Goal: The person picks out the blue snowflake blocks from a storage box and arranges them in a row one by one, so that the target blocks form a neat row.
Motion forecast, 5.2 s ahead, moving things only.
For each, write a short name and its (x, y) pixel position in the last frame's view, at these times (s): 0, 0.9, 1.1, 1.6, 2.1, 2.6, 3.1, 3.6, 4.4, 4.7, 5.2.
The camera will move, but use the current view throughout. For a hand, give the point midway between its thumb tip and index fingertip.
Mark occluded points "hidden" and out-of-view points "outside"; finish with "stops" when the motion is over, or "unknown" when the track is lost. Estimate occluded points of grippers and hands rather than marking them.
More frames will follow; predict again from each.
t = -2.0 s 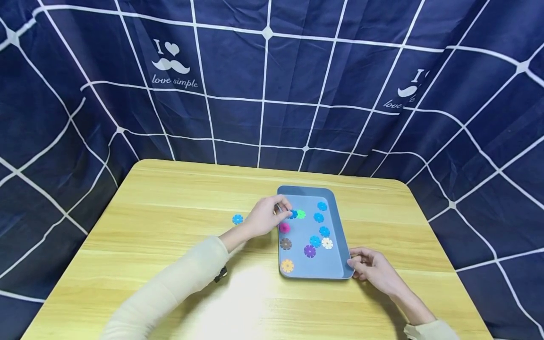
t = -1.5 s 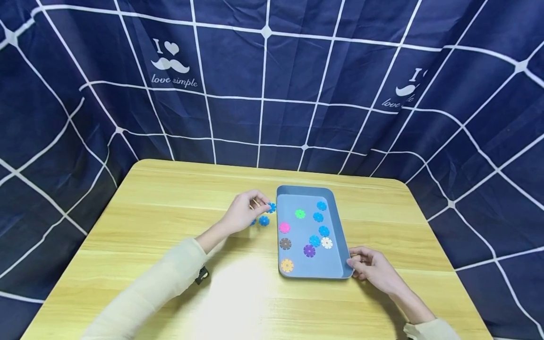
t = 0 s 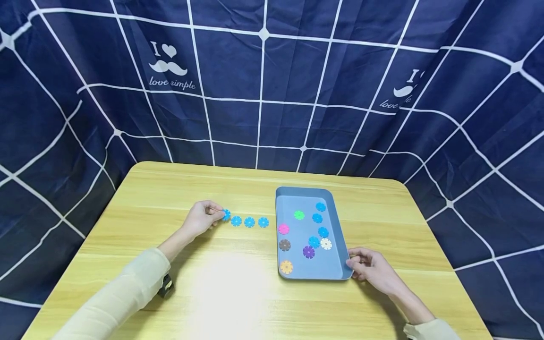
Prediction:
left hand: (230, 214) (230, 219) (229, 219) (230, 218) (253, 216) (284, 218) (312, 233) (322, 241) (325, 243) stops

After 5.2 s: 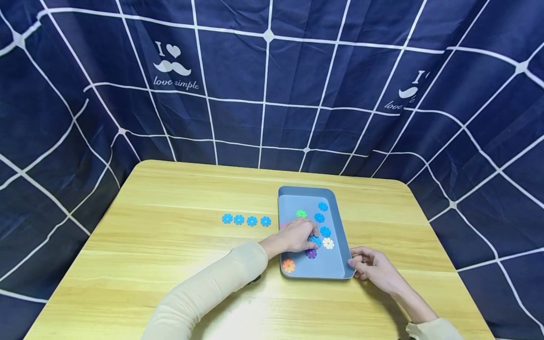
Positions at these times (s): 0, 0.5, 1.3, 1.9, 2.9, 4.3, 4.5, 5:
blue snowflake block: (315, 242) (315, 241) (311, 235) (299, 225) (250, 210) (216, 219) stops
left hand: (327, 245) (325, 242) (318, 233) (306, 225) (254, 211) (220, 219) stops

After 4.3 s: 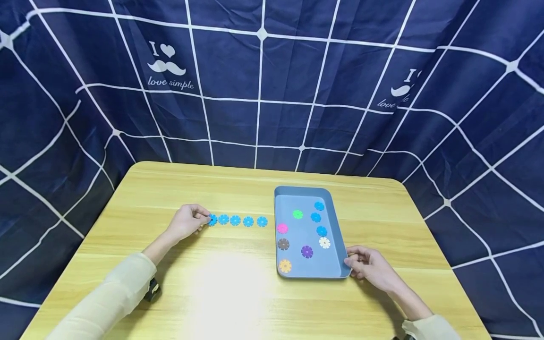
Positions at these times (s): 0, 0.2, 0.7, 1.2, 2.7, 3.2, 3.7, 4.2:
left hand: (216, 219) (215, 219) (213, 218) (213, 218) (294, 225) (314, 231) (325, 233) (327, 230)

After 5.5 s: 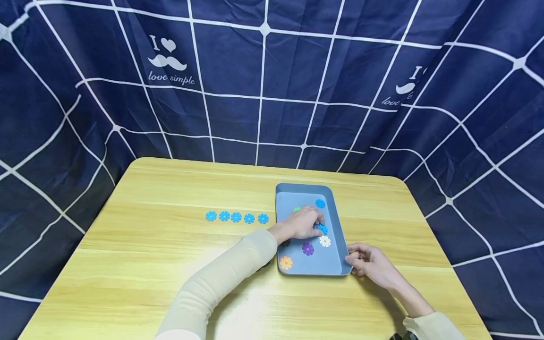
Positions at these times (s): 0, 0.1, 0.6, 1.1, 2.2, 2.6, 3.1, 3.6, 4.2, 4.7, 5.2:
blue snowflake block: (322, 230) (321, 229) (319, 228) (313, 225) (280, 217) (256, 212) (228, 207) (207, 209) (199, 215) stops
left hand: (332, 231) (331, 231) (326, 227) (319, 223) (285, 218) (260, 212) (231, 209) (210, 209) (202, 215) stops

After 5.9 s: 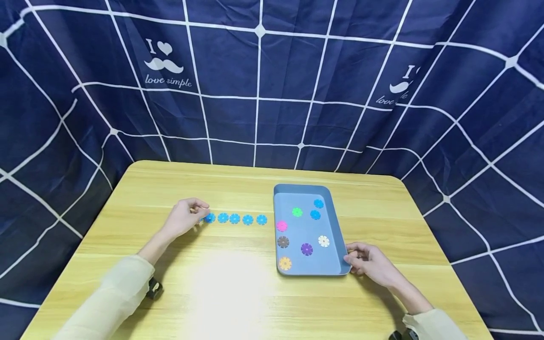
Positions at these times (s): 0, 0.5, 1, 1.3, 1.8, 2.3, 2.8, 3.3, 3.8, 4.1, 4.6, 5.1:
left hand: (215, 211) (253, 209) (289, 213) (304, 214) (316, 215) (322, 215) (325, 214) (326, 214) (325, 215) (325, 216) (326, 216) (318, 211)

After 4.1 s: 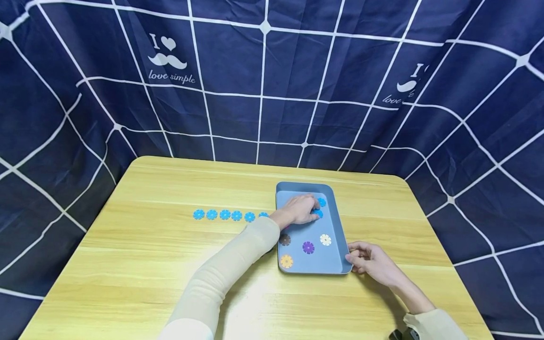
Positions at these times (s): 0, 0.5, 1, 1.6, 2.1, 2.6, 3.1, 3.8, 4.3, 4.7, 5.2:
blue snowflake block: (318, 213) (318, 213) (313, 212) (309, 208) (291, 204) (265, 199) (235, 203) (199, 205) (187, 210) stops
left hand: (328, 214) (328, 214) (321, 209) (316, 206) (297, 203) (271, 198) (240, 202) (202, 204) (190, 208) stops

